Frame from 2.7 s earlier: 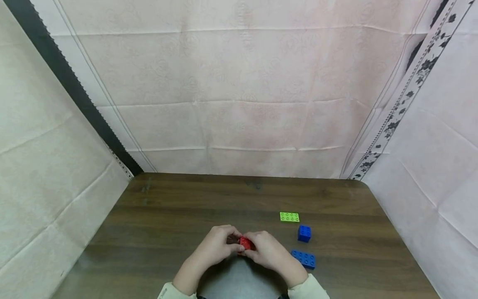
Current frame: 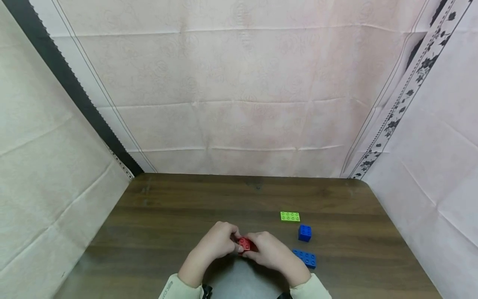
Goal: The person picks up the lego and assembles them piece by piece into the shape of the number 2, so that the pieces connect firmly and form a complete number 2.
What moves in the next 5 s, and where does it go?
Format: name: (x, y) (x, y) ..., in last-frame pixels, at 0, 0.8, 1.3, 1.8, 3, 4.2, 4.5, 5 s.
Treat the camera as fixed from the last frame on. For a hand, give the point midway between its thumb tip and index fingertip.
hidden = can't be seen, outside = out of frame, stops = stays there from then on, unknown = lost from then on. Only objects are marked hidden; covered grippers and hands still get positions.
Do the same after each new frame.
red square lego brick: (245, 245) (241, 255) stops
long blue lego brick: (305, 258) (305, 258) (302, 259) (299, 256) (254, 241) (248, 242) stops
right hand: (241, 250) (282, 250) (296, 261) (294, 259) (249, 242) (243, 245) stops

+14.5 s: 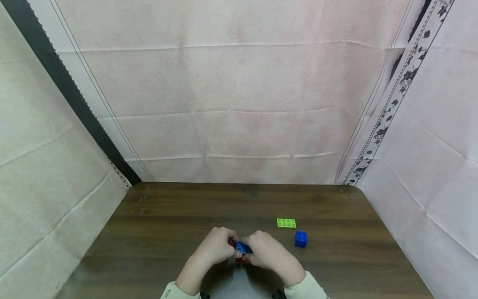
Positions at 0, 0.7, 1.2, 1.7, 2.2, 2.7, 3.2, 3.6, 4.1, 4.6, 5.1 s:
dark blue square lego brick: (300, 239) (300, 239) (300, 239) (300, 239) (300, 239) (300, 239) (300, 237) (301, 237) (299, 236) (286, 235) (273, 237)
right hand: (241, 255) (240, 255) (249, 252) (260, 240) (278, 223) (291, 229) (292, 238) (294, 239) (293, 238) (280, 236) (267, 239)

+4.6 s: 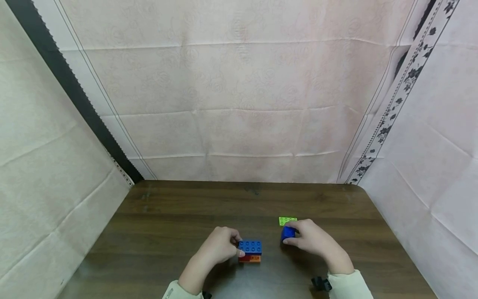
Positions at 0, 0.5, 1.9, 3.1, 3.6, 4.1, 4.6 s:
dark blue square lego brick: (288, 234) (276, 236) (257, 240) stops
right hand: (282, 234) (269, 237) (250, 246) stops

